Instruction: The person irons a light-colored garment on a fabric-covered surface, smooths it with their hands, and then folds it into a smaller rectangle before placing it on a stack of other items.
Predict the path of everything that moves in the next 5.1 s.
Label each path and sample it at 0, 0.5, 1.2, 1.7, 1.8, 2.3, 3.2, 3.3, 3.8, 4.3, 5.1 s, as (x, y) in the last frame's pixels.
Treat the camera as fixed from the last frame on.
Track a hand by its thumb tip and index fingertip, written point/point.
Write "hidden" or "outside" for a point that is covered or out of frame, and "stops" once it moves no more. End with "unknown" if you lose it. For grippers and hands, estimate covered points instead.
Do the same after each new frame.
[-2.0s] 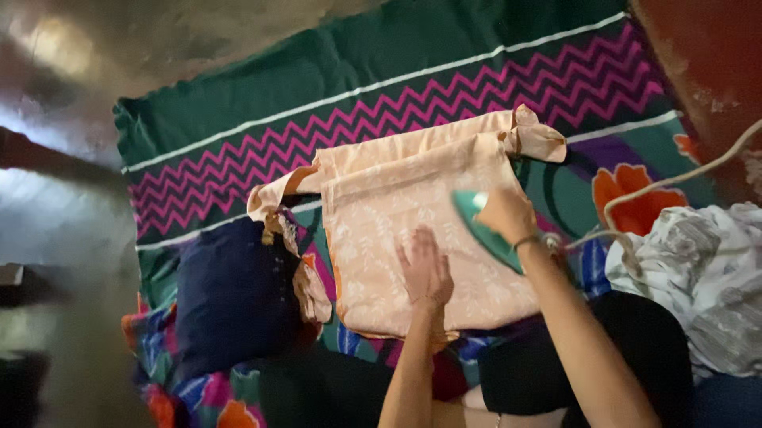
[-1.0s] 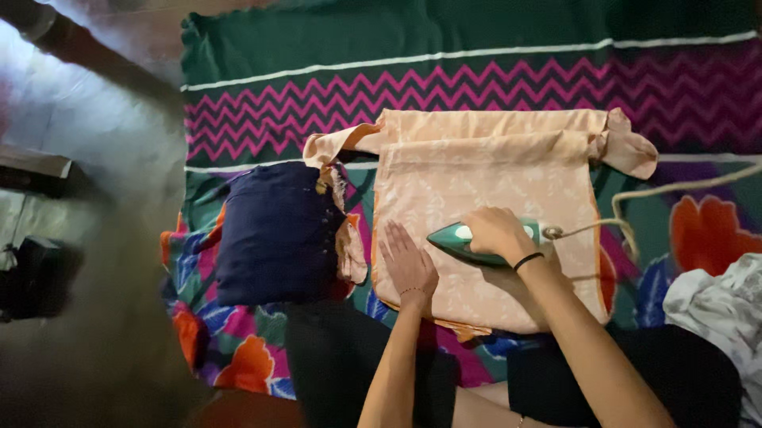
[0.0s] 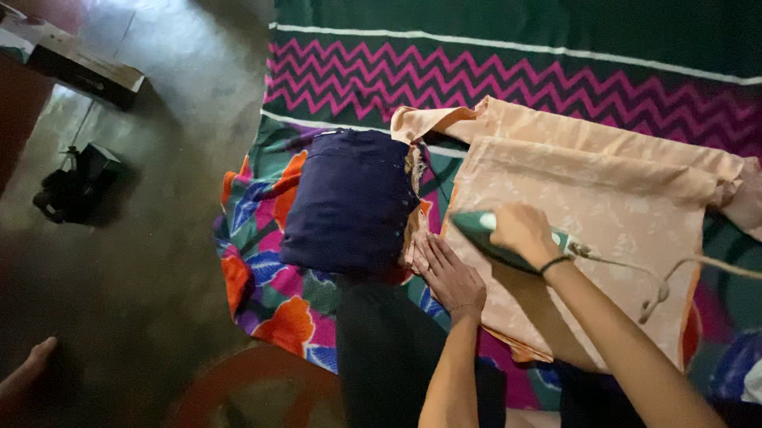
green clothes iron: (502, 239) (487, 229) (484, 216) (488, 231) (490, 222) (524, 256) (625, 271) (657, 287) (739, 275) (758, 276) outside
left hand: (469, 265)/(435, 237) (467, 262)/(433, 238) (448, 210)/(450, 204) (449, 200)/(453, 193) (451, 197)/(456, 191) (446, 183)/(449, 180) (508, 245)/(509, 209) (516, 249)/(514, 209) (601, 275)/(608, 230) (630, 288)/(647, 255) (485, 207)/(450, 187)
right hand: (498, 230)/(497, 218) (472, 213)/(490, 205) (473, 192)/(492, 192) (468, 209)/(494, 207) (471, 202)/(498, 200) (512, 245)/(510, 231) (614, 268)/(633, 248) (649, 275)/(679, 261) outside outside (654, 292)/(738, 320)

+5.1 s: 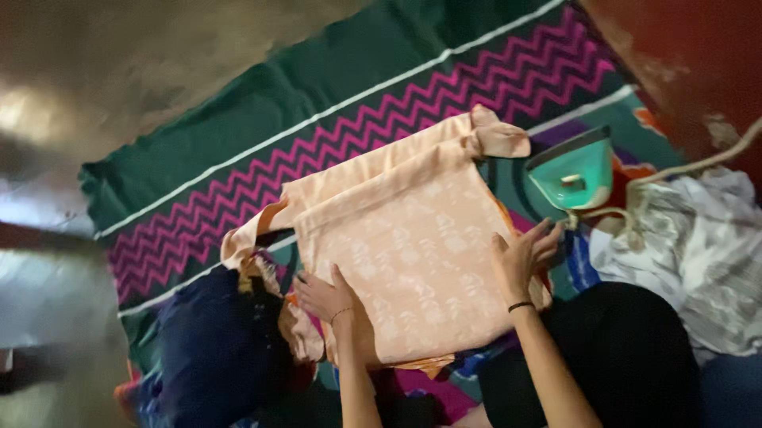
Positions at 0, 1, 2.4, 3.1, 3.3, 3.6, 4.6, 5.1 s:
peach patterned garment: (411, 247) (397, 223) (411, 218) (437, 243) (441, 242) (423, 232) (408, 225) (406, 238)
left hand: (335, 264)/(299, 268) (295, 222)/(284, 224) (325, 280)/(330, 279) (307, 249)/(302, 254) (315, 222)/(313, 234) (286, 212)/(285, 208) (326, 280)/(300, 288) (328, 304)/(314, 316)
right hand: (494, 237)/(549, 220) (486, 157)/(495, 140) (505, 224)/(511, 192) (506, 191)/(519, 166) (478, 154)/(495, 141) (462, 148)/(467, 138) (517, 219)/(526, 224) (534, 236)/(557, 241)

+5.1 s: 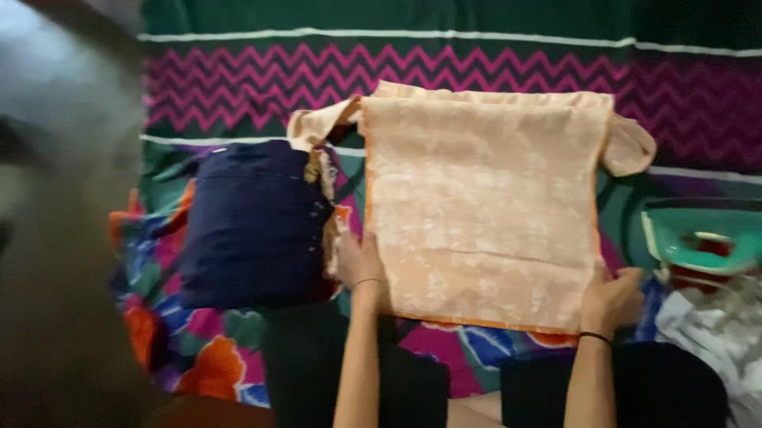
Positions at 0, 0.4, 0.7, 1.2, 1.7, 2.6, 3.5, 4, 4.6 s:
green clothes iron: (705, 238) (705, 238) (705, 238) (705, 238) (680, 184) (558, 233) (523, 208) (472, 231) (418, 224)
left hand: (372, 233)/(352, 237) (382, 237)/(380, 237) (456, 224)/(450, 194) (578, 253)/(577, 217) (490, 208)/(487, 176) (429, 196)/(422, 165) (422, 186)/(410, 156) (378, 173)/(367, 153) (361, 152)/(367, 162)
right hand: (599, 264)/(618, 280) (598, 260)/(614, 244) (474, 227)/(479, 201) (638, 238)/(707, 260) (668, 195)/(693, 207) (546, 223)/(576, 212) (508, 207)/(532, 191) (460, 231)/(473, 211) (407, 219)/(416, 201)

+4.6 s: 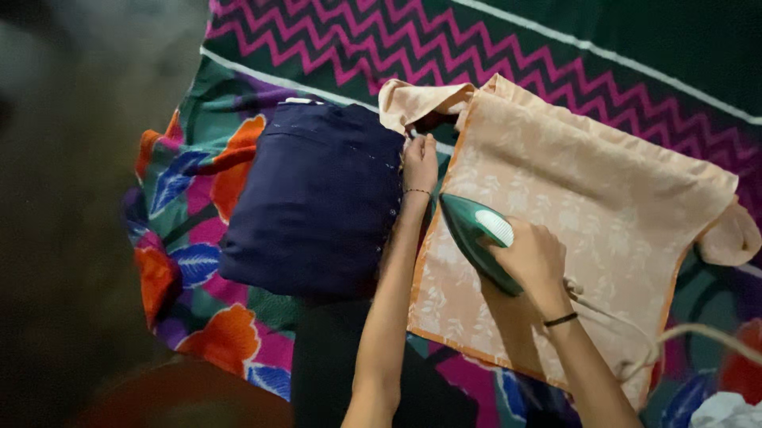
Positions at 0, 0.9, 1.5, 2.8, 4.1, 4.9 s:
green clothes iron: (486, 244) (475, 238) (469, 283) (531, 310) (592, 290) (619, 326)
left hand: (431, 136)/(431, 149) (437, 136)/(433, 147) (456, 163)/(445, 155) (515, 204)/(518, 198) (512, 210)/(528, 187) (512, 210)/(526, 191)
right hand: (482, 238)/(495, 220) (470, 239)/(492, 233) (475, 297)/(485, 277) (540, 322)/(553, 302) (589, 292)/(607, 274) (622, 319)/(639, 307)

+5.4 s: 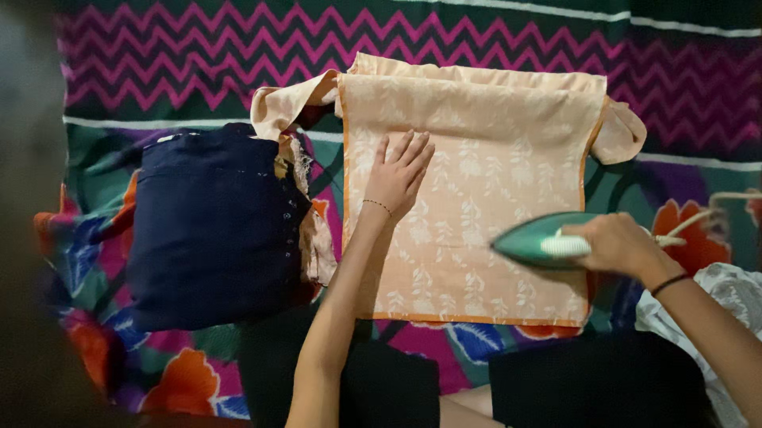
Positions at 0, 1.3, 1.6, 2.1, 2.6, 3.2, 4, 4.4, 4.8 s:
green clothes iron: (554, 241) (529, 287) (467, 287) (382, 283) (449, 222) (405, 229) (606, 232) (700, 201) (725, 217)
left hand: (424, 169)/(430, 145) (422, 168)/(430, 142) (419, 171)/(425, 144) (395, 152)/(396, 137) (371, 157)/(347, 145) (351, 132)/(348, 136) (432, 188)/(419, 155) (486, 240)/(494, 205) (489, 210)/(490, 175)
right hand: (568, 255)/(560, 240) (549, 311)/(528, 296) (490, 308)/(476, 292) (435, 289)/(426, 280) (490, 234)/(471, 208) (430, 229)/(432, 219) (558, 247)/(569, 244) (609, 201)/(622, 204) (629, 206)/(660, 209)

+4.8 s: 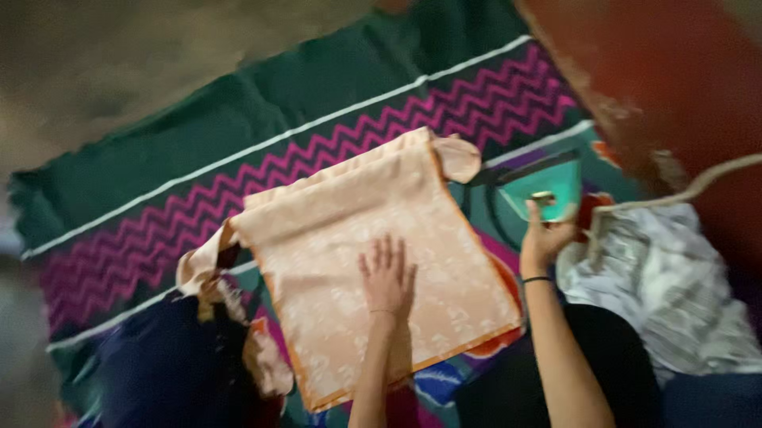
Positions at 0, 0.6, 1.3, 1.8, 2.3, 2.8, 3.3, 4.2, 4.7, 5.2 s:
peach patterned garment: (371, 262) (371, 262) (396, 252) (397, 257) (386, 256) (384, 252) (387, 239) (389, 237) (319, 118) (375, 197)
left hand: (413, 265)/(398, 238) (312, 265)/(272, 267) (338, 299)/(332, 303) (309, 267)/(308, 266) (291, 276)/(276, 264) (291, 252)/(284, 231) (284, 251)/(269, 222) (268, 194)/(254, 190) (210, 234)/(158, 203) (318, 292)/(325, 285)
right hand: (529, 204)/(556, 194) (545, 208)/(605, 203) (470, 214)/(469, 205) (482, 191)/(486, 186) (456, 192)/(457, 161) (418, 178)/(426, 183) (444, 121)/(441, 128) (418, 108)/(422, 101) (460, 115)/(474, 79) (476, 233)/(458, 233)

